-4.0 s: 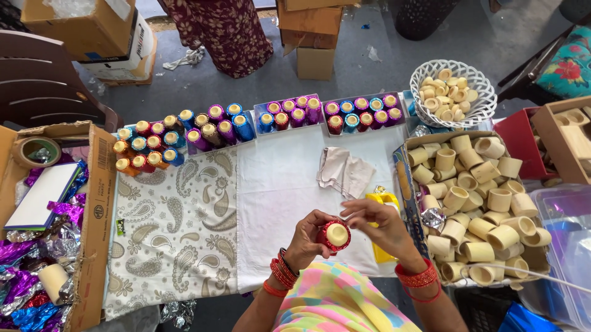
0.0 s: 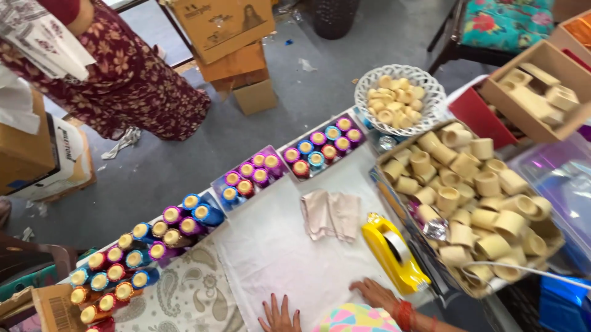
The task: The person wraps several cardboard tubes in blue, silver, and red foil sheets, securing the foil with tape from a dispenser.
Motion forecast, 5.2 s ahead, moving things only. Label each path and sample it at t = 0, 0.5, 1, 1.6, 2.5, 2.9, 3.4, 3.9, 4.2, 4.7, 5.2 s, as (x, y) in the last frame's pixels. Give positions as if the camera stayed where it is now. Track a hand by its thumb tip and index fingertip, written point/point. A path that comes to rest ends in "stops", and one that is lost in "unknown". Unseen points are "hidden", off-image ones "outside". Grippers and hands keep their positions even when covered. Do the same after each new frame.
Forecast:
bare beige tube: hidden hidden hidden (318, 316) (304, 297) (320, 293) (343, 289) (347, 286) (349, 284) hidden hidden
pale pink cloth: (331, 216) (331, 216) (331, 216) (331, 216) (343, 214) (315, 279) (332, 273) (356, 249) (331, 259) (352, 258) (346, 269)
right hand: (364, 297)/(353, 290) (434, 224)/(433, 220) (452, 203)/(467, 190) (349, 243)/(353, 227) (345, 218)/(343, 208) (345, 306)/(333, 280) (351, 287)/(338, 265) (349, 313)/(348, 281) (360, 265)/(343, 250) (352, 304)/(341, 273) (348, 307)/(341, 278)

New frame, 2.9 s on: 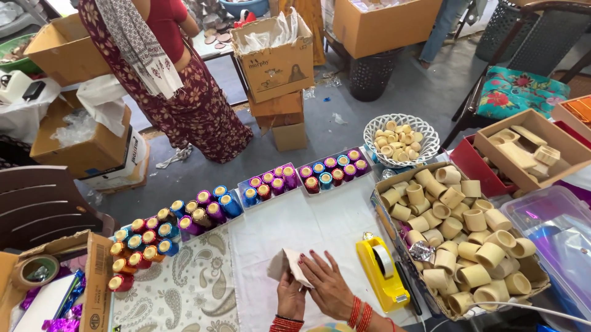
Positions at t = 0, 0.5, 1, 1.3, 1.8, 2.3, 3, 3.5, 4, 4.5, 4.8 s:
bare beige tube: (295, 288) (314, 281) (318, 277) (319, 275) hidden hidden hidden (306, 264) (313, 269) stops
pale pink cloth: (290, 266) (305, 262) (327, 242) (308, 257) (322, 249) (317, 260) (315, 261) (312, 261) (315, 263) (311, 266) (317, 272)
left hand: (297, 273)/(294, 260) (309, 275)/(306, 258) (303, 268)/(313, 259) (307, 268)/(318, 260) (303, 266)/(315, 255) (301, 263)/(307, 260) (299, 265)/(309, 257) (296, 260)/(307, 255) (300, 262)/(308, 258) (304, 272)/(317, 263) (308, 268)/(317, 252)
right hand: (311, 287)/(302, 259) (317, 267)/(308, 249) (311, 289)/(313, 260) (331, 258)/(319, 248) (315, 280)/(310, 254) (312, 286)/(310, 260) (308, 291)/(303, 264) (315, 279)/(319, 251) (324, 254)/(313, 237) (318, 289)/(307, 269) (319, 276)/(328, 247)

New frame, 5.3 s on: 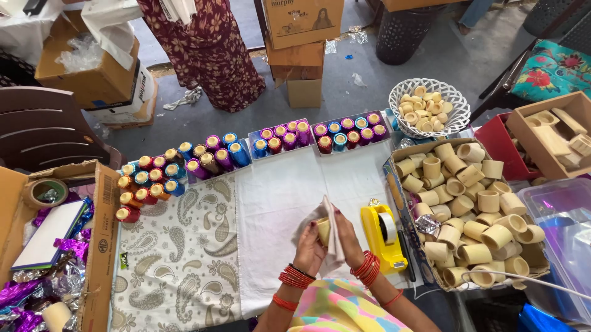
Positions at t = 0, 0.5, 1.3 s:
right hand: (340, 213)/(326, 211) (342, 219)/(330, 222) (323, 238)/(330, 211)

